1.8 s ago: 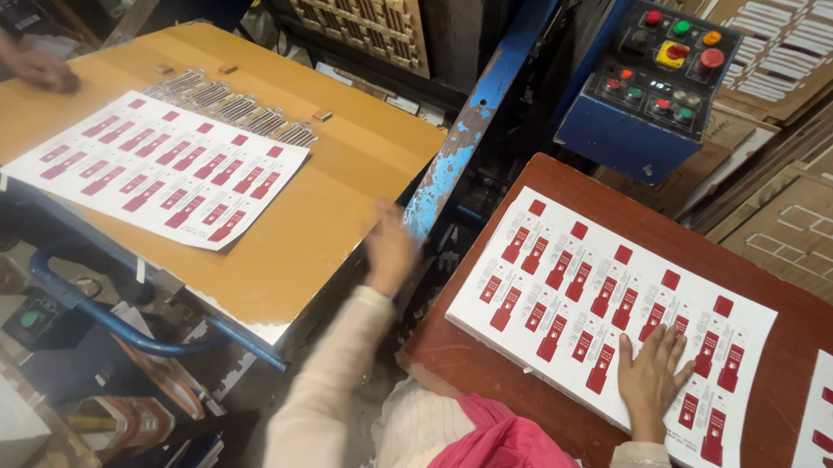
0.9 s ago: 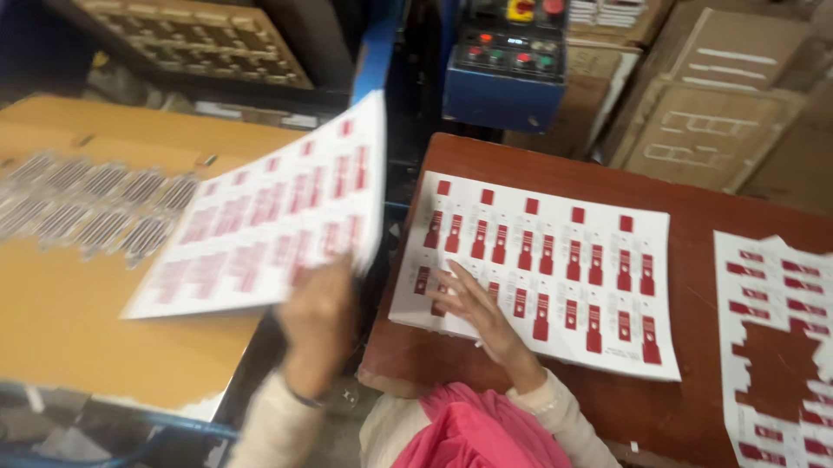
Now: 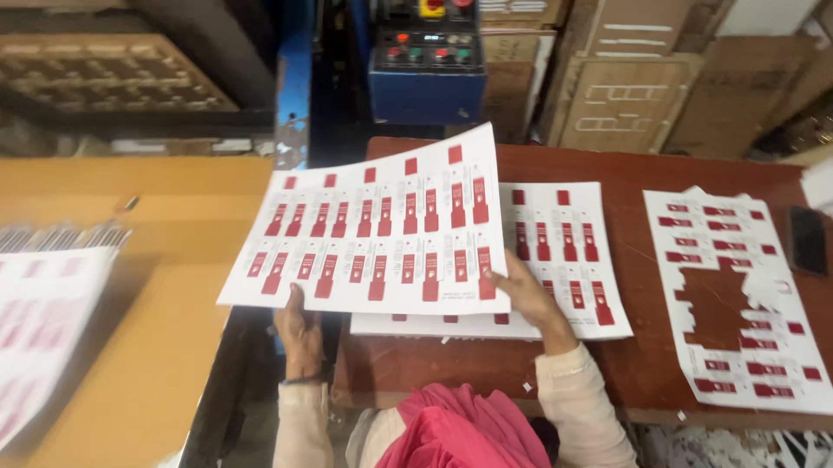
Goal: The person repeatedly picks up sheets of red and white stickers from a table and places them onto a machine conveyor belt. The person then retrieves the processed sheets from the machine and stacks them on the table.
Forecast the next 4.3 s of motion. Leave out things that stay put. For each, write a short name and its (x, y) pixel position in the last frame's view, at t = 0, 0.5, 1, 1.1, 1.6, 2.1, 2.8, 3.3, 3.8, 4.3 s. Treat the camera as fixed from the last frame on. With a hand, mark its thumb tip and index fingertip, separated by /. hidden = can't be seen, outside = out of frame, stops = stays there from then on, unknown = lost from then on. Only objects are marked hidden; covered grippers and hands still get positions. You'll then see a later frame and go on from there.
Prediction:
red and white printed sheet: (377, 237) (485, 258) (487, 257) (487, 257) (490, 256) (494, 243) stops
red and white printed sheet: (33, 331) (33, 331) (33, 331) (33, 331) (33, 331) (33, 331) hidden hidden outside (325, 172)
left hand: (296, 286)/(297, 273) (420, 316)/(423, 309) (343, 328)/(318, 299) (345, 314)/(330, 284) (374, 313)/(363, 279) (381, 331)/(359, 282) (394, 330)/(375, 280) (344, 287)/(366, 288) (322, 287)/(359, 289) (191, 271)/(239, 240)
right hand: (486, 273)/(485, 246) (618, 296)/(625, 278) (623, 263)/(644, 229) (614, 233)/(636, 195) (587, 195)/(596, 185) (512, 214)/(535, 186) (421, 270)/(415, 242) (391, 117)/(390, 113) (58, 184)/(56, 179) (496, 170)/(455, 166)

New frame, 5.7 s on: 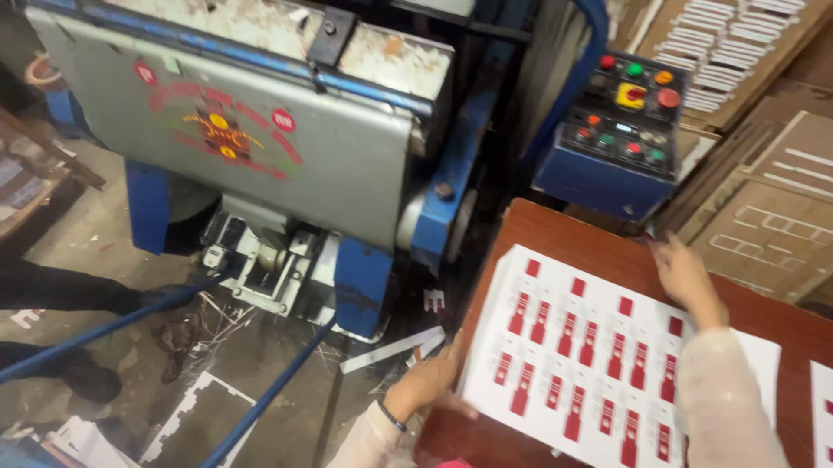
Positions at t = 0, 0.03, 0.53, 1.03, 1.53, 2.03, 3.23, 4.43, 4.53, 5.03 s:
red and white printed sheet: hidden hidden (146, 129) (496, 227) (650, 394) (629, 381) (554, 272) hidden hidden hidden
red and white printed sheet: hidden hidden hidden (129, 199) hidden hidden (108, 142) (635, 367) (623, 360) (621, 359)
left hand: (472, 416)/(452, 329) (471, 407)/(447, 324) (418, 343)/(418, 325) (330, 293)/(340, 264) (487, 348)/(480, 310) (471, 408)/(467, 356) (387, 327)/(422, 319) (477, 395)/(478, 337) (469, 380)/(472, 332) (483, 399)/(467, 315)
right hand: (656, 251)/(652, 237) (640, 226)/(634, 217) (228, 180)/(212, 167) (701, 320)/(651, 306) outside (768, 352)/(758, 327) (289, 145)/(249, 144) (757, 331)/(764, 313) (754, 331)/(753, 318) (747, 328)/(762, 315)

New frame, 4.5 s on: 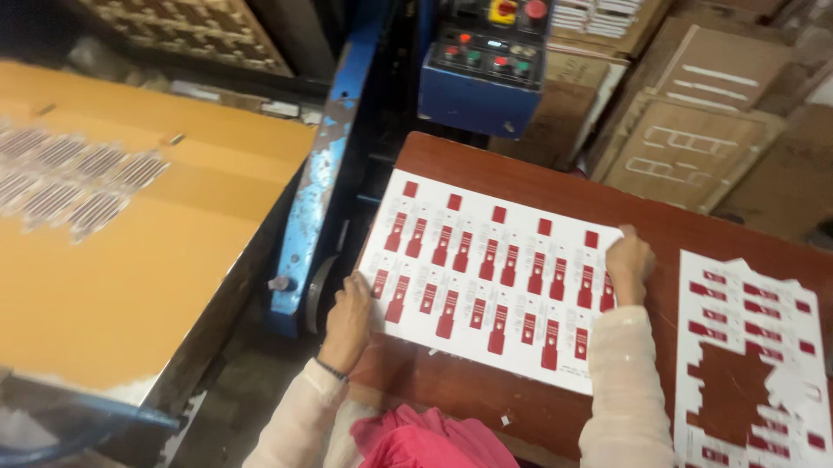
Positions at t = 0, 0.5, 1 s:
left hand: (358, 318)/(353, 272) (375, 335)/(354, 258) (402, 254)/(371, 211)
right hand: (622, 241)/(624, 230) (608, 236)/(623, 223) (606, 234)/(632, 218)

